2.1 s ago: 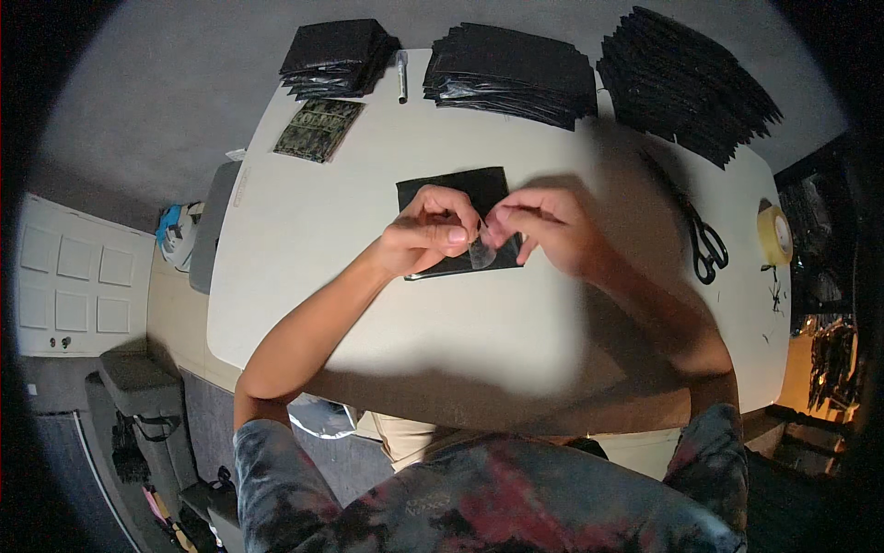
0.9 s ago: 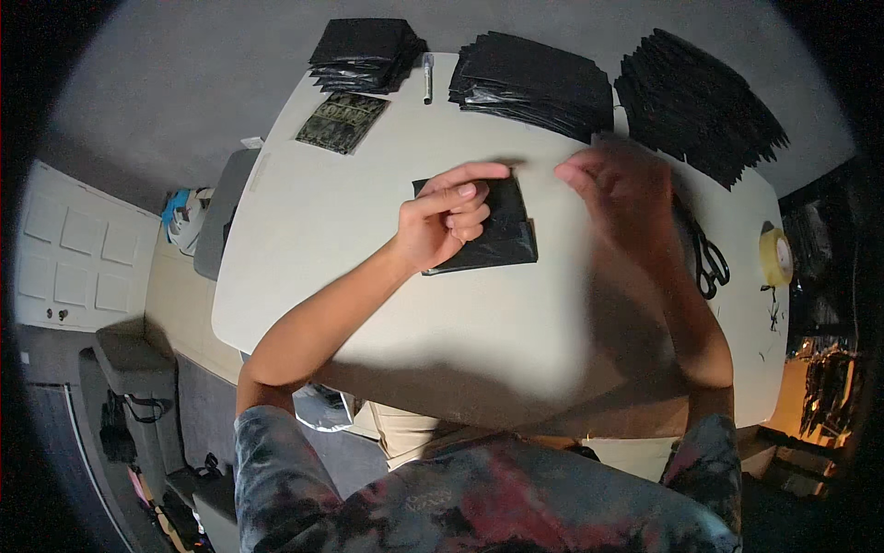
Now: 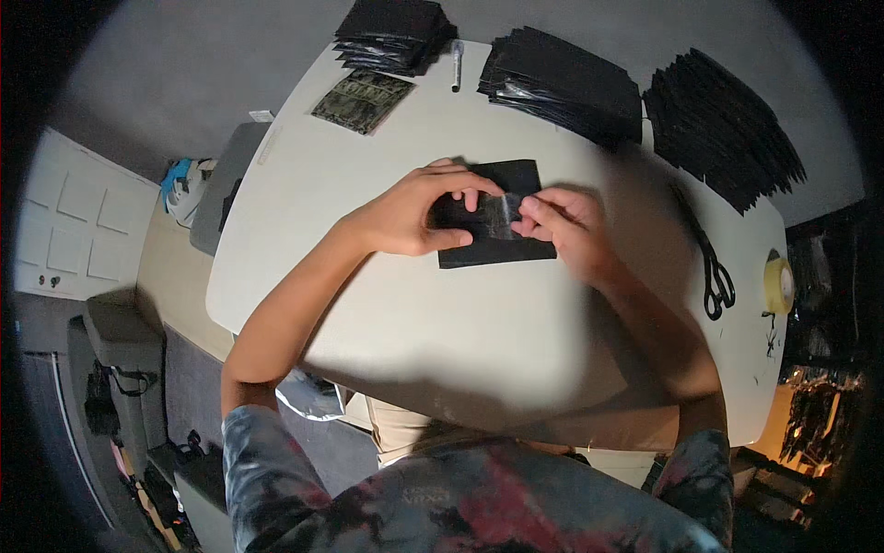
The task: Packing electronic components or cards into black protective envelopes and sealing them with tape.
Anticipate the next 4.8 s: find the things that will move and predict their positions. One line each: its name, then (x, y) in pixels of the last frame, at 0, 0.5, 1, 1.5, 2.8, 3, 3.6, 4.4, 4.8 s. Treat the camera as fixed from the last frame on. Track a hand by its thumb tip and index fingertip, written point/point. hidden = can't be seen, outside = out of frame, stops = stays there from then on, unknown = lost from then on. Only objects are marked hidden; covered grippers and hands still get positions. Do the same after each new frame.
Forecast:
black plastic envelope: (492, 214) (490, 217) (492, 216) (494, 216) (472, 216) (468, 237) (496, 224) (541, 242) (728, 290)
piece of clear tape: (503, 217) (492, 222) (496, 218) (496, 223) (491, 182) hidden hidden hidden hidden
left hand: (463, 231)/(496, 200) (462, 240)/(507, 183) (460, 236)/(508, 191) (451, 246)/(480, 240) (430, 177)/(470, 160) (414, 141)/(452, 125) (507, 264)/(508, 175) (482, 274)/(466, 186) (518, 233)/(527, 183)
right hand: (523, 204)/(514, 210) (503, 221)/(504, 224) (506, 219)/(516, 220) (506, 233)/(519, 219) (524, 188)/(514, 169) (494, 179)/(492, 158) (473, 265)/(469, 208) (499, 303)/(498, 260) (734, 266)/(732, 252)

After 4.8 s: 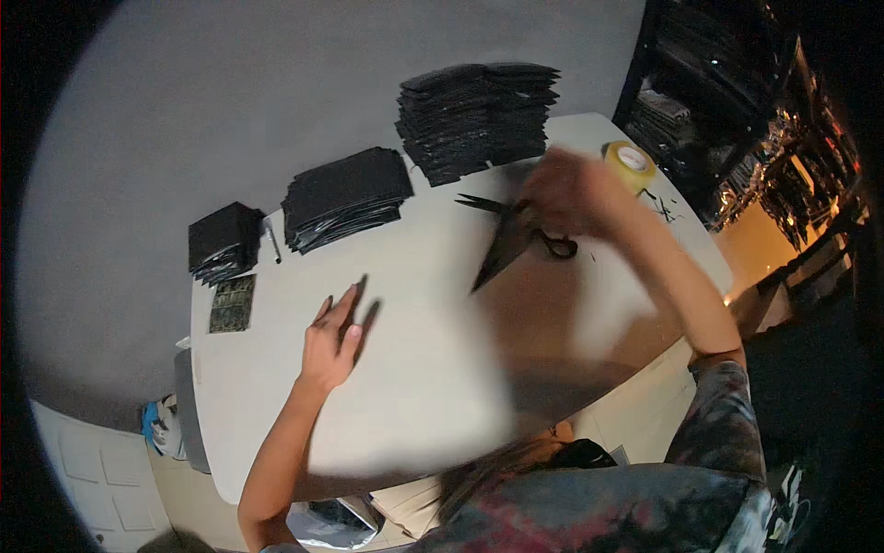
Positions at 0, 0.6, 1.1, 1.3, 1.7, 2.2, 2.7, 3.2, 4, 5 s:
black plastic envelope: (506, 243) (562, 136) (552, 134) (555, 135) (568, 136) (546, 145) (560, 138) stops
black plastic envelope: (347, 182) (347, 182) (347, 182) (347, 182) (347, 182) (346, 183) (353, 199) (365, 322) (365, 323) (315, 380)
left hand: (365, 329)/(354, 290) (363, 326)/(362, 295) (369, 325)/(366, 297) (368, 327)/(367, 299) (376, 327)/(377, 299) (359, 199)/(355, 183) (369, 237)/(364, 231) (393, 323)/(371, 289) (351, 341)/(332, 319) (276, 373)/(276, 345)
right hand: (539, 207)/(531, 198) (568, 138)/(571, 131) (549, 140)/(561, 123) (550, 129)/(555, 118) (569, 128)/(573, 114) (554, 142)/(552, 130) (567, 106)/(571, 94) (416, 320)/(392, 291) (399, 319)/(369, 274) (264, 291)/(253, 296)

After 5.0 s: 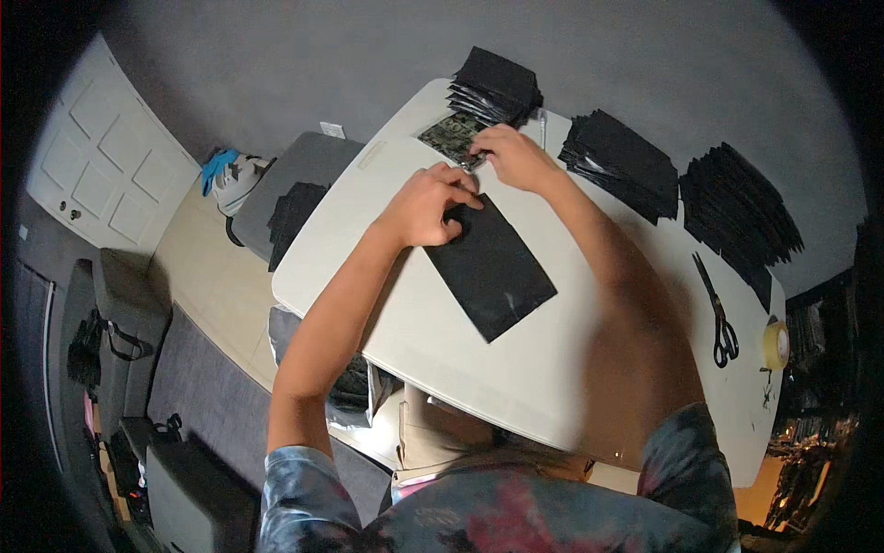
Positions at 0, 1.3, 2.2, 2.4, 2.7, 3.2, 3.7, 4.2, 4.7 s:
black plastic envelope: (486, 268) (447, 232) (447, 232) (447, 232) (447, 232) (447, 232) (447, 232) (445, 241) (482, 255)
green patterned packet in clear sleeve: (456, 138) (580, 291) (581, 289) (580, 287) (577, 279) (579, 282) (579, 267) (597, 263) (602, 258)
left hand: (450, 229)/(474, 208) (575, 288)/(595, 268) (561, 302)/(564, 266) (555, 326)/(552, 288) (540, 321)/(537, 302) (575, 301)/(564, 266) (563, 273)/(561, 245) (509, 233)/(505, 217) (503, 254)/(506, 240)
right hand: (492, 156)/(477, 151) (575, 305)/(600, 253) (578, 302)/(592, 253) (584, 334)/(585, 299) (585, 335)/(586, 300) (592, 296)/(591, 286) (597, 289)/(600, 263) (615, 276)/(617, 249) (616, 277)/(616, 258)

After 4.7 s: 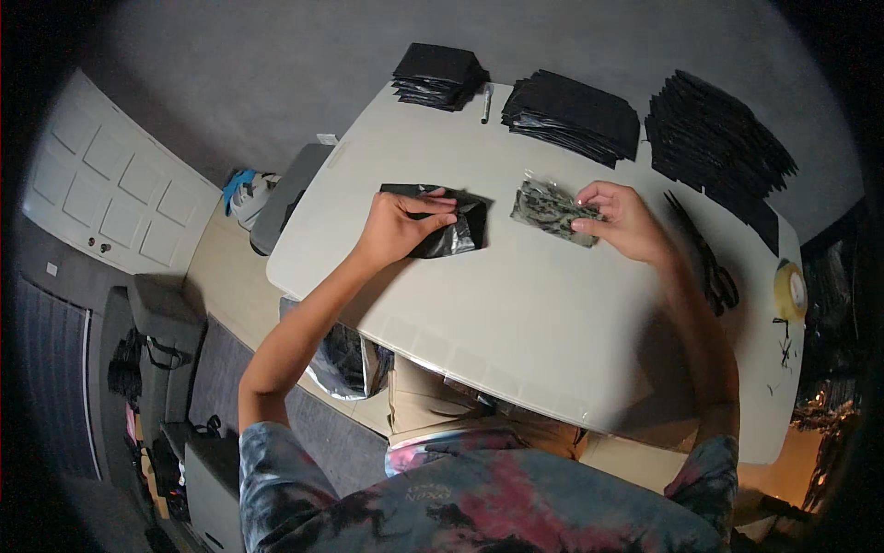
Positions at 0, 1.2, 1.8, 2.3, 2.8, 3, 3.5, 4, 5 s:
black plastic envelope: (434, 224) (453, 217) (533, 230) (518, 273) (539, 220) (513, 178) (494, 187) (510, 195) (520, 183)
green patterned packet in clear sleeve: (555, 212) (549, 239) (556, 208) (524, 173) (487, 136) (471, 122) (472, 113) (494, 154) hidden
left hand: (451, 220)/(453, 207) (506, 223)/(509, 208) (540, 219)/(546, 204) (545, 230)/(533, 215) (532, 184)/(521, 158) (525, 195)/(518, 158) (514, 190)/(498, 160) (511, 198)/(500, 169) (502, 223)/(482, 158)
right hand: (575, 229)/(574, 210) (548, 248)/(539, 221) (560, 225)/(560, 174) (578, 227)/(603, 252) (551, 143)/(546, 136) (494, 120)/(482, 113) (503, 140)/(491, 133) (524, 189)/(526, 162) (528, 131)/(530, 124)

